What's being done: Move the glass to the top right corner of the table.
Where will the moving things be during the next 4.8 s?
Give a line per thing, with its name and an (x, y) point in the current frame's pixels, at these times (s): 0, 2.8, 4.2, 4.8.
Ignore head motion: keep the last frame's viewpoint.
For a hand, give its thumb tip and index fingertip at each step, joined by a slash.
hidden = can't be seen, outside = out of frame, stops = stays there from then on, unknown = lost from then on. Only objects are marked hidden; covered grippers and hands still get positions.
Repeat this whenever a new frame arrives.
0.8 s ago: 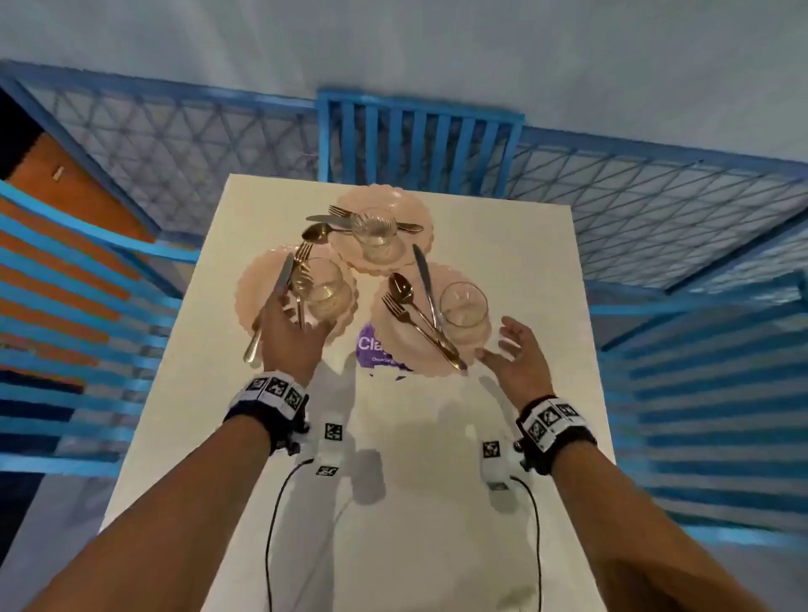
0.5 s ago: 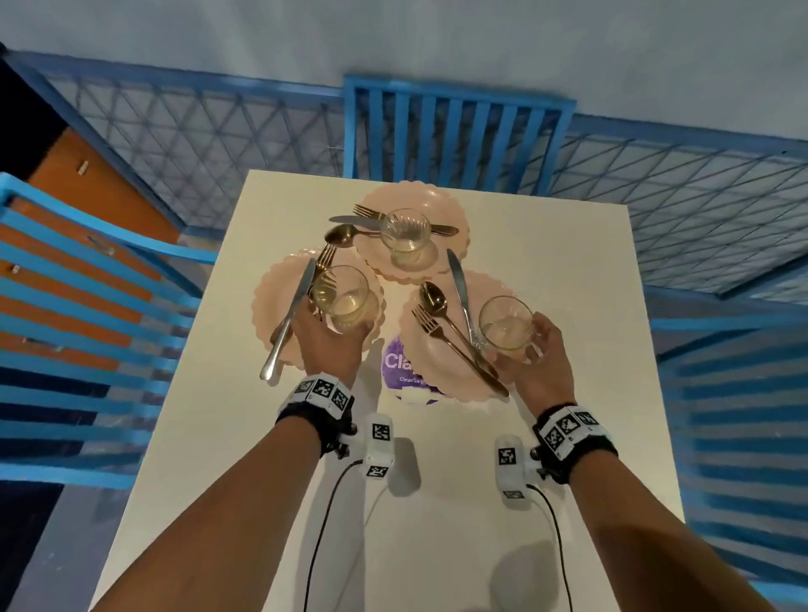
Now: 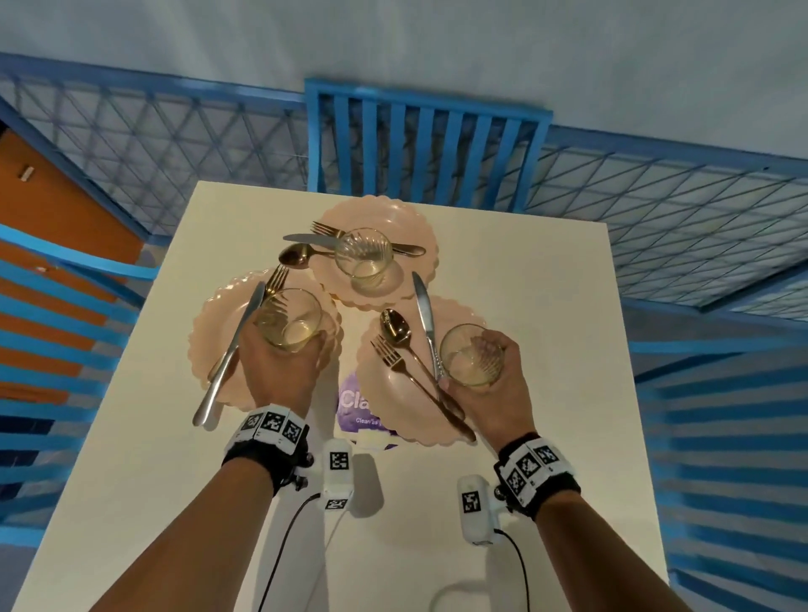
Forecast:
clear ribbed glass: (290, 319) (550, 229) stops
clear ribbed glass: (471, 357) (601, 231) stops

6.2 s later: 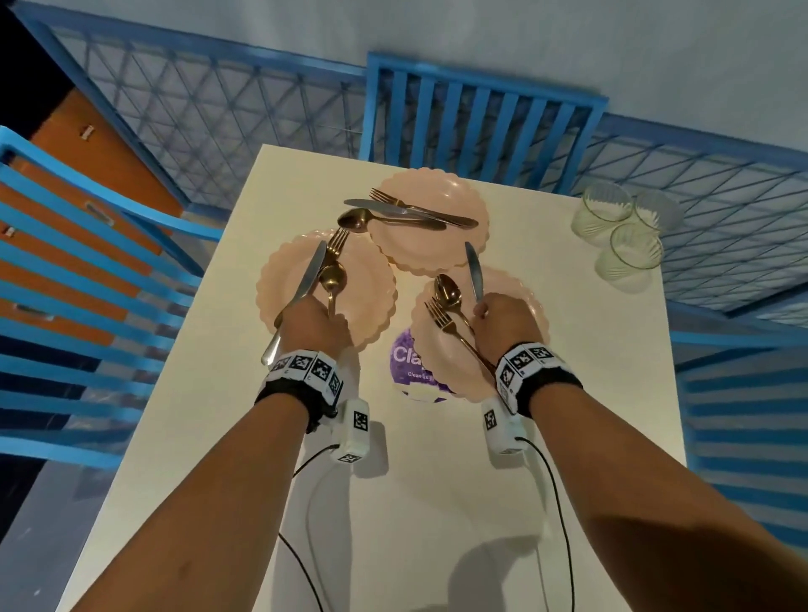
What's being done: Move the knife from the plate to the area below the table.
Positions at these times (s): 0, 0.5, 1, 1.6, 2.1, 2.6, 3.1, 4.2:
silver table knife: (297, 300) (299, 294) (291, 282) (380, 264) (360, 248) (350, 234) (324, 224) hidden
silver table knife: (480, 297) (481, 302) (497, 272) (391, 265) (363, 250) (355, 237) (329, 227) hidden
silver table knife: (394, 212) (394, 212) (394, 212) (394, 212) (394, 212) (403, 211) (392, 181) hidden
left hand: (338, 320)/(333, 332) (298, 323)/(290, 311) (283, 317)/(278, 313) (377, 280)/(393, 292) (347, 255)/(365, 279) (346, 236)/(360, 261) (325, 227)/(341, 252) unknown
right hand: (478, 313)/(478, 310) (482, 323)/(491, 326) (499, 296)/(503, 303) (383, 286)/(389, 299) (429, 233)/(419, 240) (420, 219)/(416, 220) (400, 189)/(402, 193) unknown

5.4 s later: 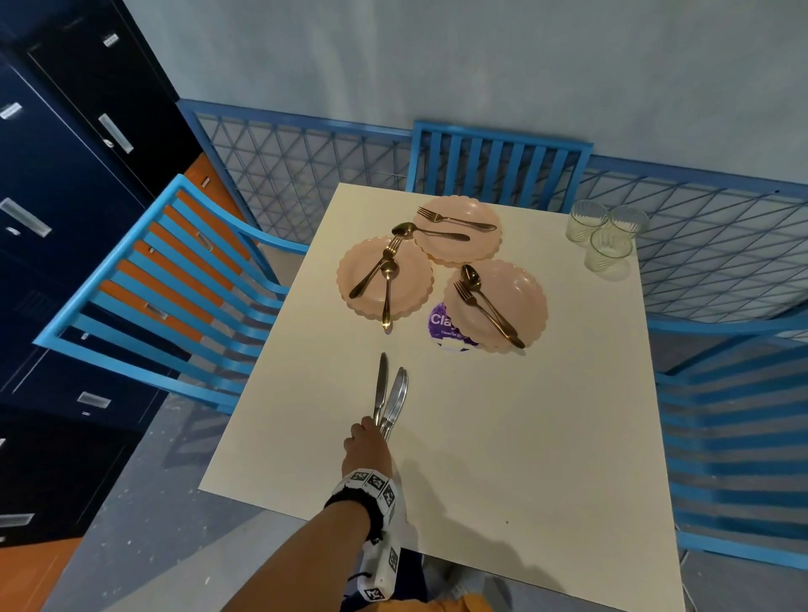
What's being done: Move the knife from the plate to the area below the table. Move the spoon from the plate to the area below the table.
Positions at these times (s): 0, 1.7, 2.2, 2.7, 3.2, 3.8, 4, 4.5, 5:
gold spoon: (388, 291) (388, 291) (387, 290) (393, 285) (424, 270) (402, 261) (396, 260) (385, 248) (415, 265)
gold spoon: (487, 300) (487, 300) (485, 296) (485, 295) (436, 256) (402, 249) (395, 247) (382, 235) (414, 255)
gold spoon: (428, 232) (428, 232) (428, 232) (428, 232) (428, 232) (429, 234) (433, 238) (444, 218) (421, 267)

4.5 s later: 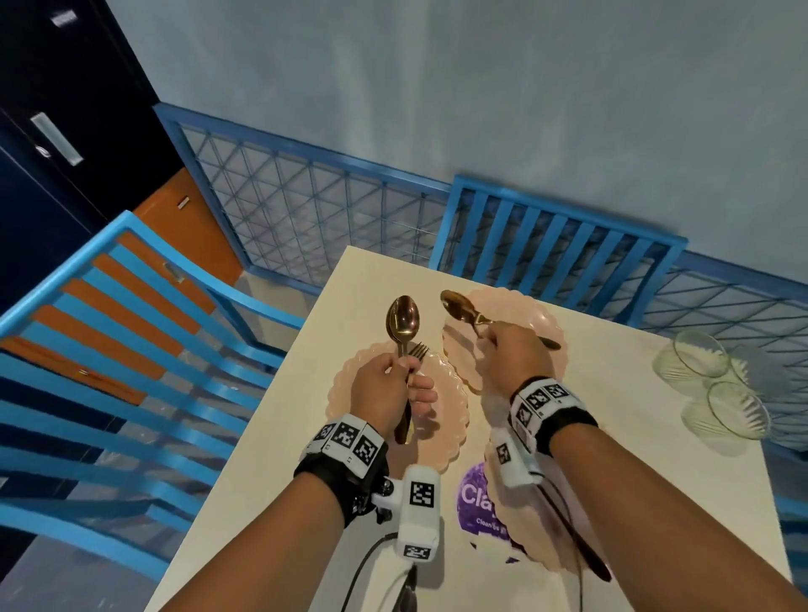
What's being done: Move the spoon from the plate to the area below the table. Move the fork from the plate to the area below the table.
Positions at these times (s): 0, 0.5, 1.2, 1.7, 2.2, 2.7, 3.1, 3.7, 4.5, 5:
gold spoon: (403, 360) (461, 443) hidden hidden hidden outside stops
gold spoon: (404, 360) (463, 440) hidden hidden hidden outside stops
gold spoon: (490, 324) (462, 427) hidden hidden hidden outside stops
gold fork: (389, 382) (389, 382) (389, 382) (389, 382) (389, 382) (389, 382) (389, 382) (393, 388) (464, 390) (449, 353)
gold fork: (564, 524) (564, 524) (564, 524) (564, 524) (564, 524) (564, 524) (564, 524) (545, 492) (469, 389) (451, 353)
left hand: (405, 367)/(416, 373) (464, 448)/(480, 452) unknown
right hand: (484, 343)/(481, 347) (472, 440)/(477, 450) unknown

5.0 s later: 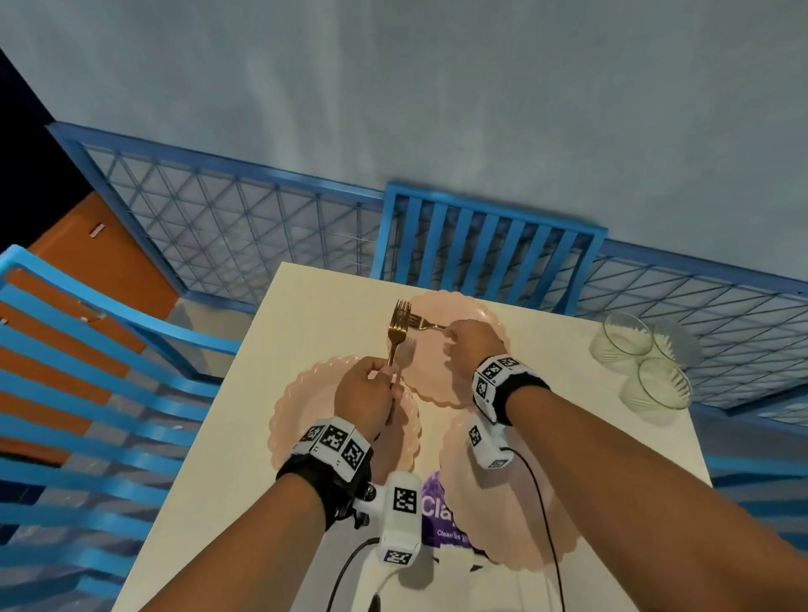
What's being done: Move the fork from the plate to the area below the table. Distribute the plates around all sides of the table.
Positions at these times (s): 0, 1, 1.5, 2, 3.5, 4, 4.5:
gold fork: (391, 363) (402, 362) (449, 446) hidden outside stops
gold fork: (393, 363) (405, 362) (452, 448) hidden outside stops
gold fork: (447, 329) (409, 360) (445, 431) hidden outside stops
left hand: (384, 368)/(394, 374) (403, 361)/(413, 366) (461, 446)/(460, 458) unknown
right hand: (447, 349)/(444, 340) (417, 360)/(416, 368) (507, 457)/(505, 471) unknown

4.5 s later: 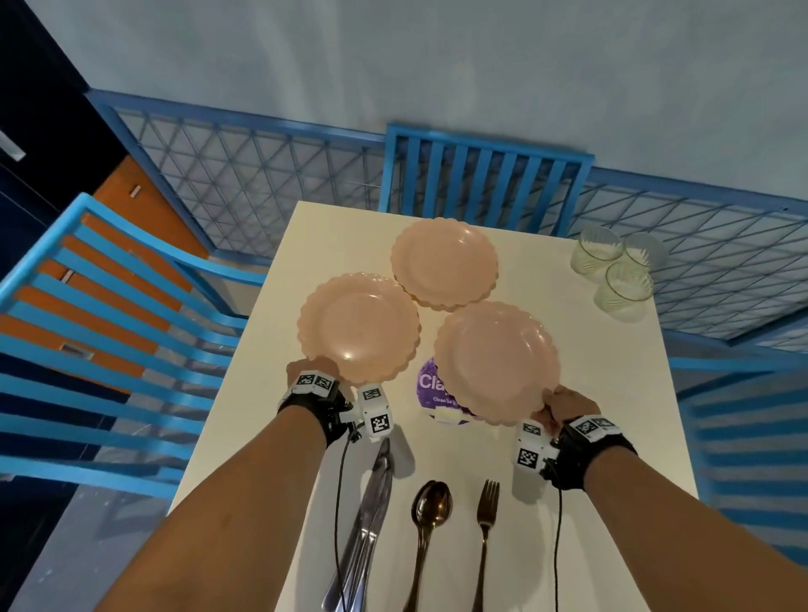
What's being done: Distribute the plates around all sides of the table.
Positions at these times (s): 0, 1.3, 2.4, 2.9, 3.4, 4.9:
pink scalloped plate: (359, 328) (400, 267) hidden hidden (514, 410) hidden
pink scalloped plate: (497, 361) (399, 263) hidden hidden (521, 411) (477, 268)
pink scalloped plate: (444, 262) (448, 264) (618, 473) (634, 494) (653, 511) hidden
left hand: (336, 365)/(334, 370) (332, 269)/(342, 261) unknown
right hand: (542, 395)/(543, 388) (472, 293)/(478, 296) (673, 559)/(674, 531) (673, 580)/(670, 556) (707, 565)/(718, 556) (503, 307)/(504, 301)

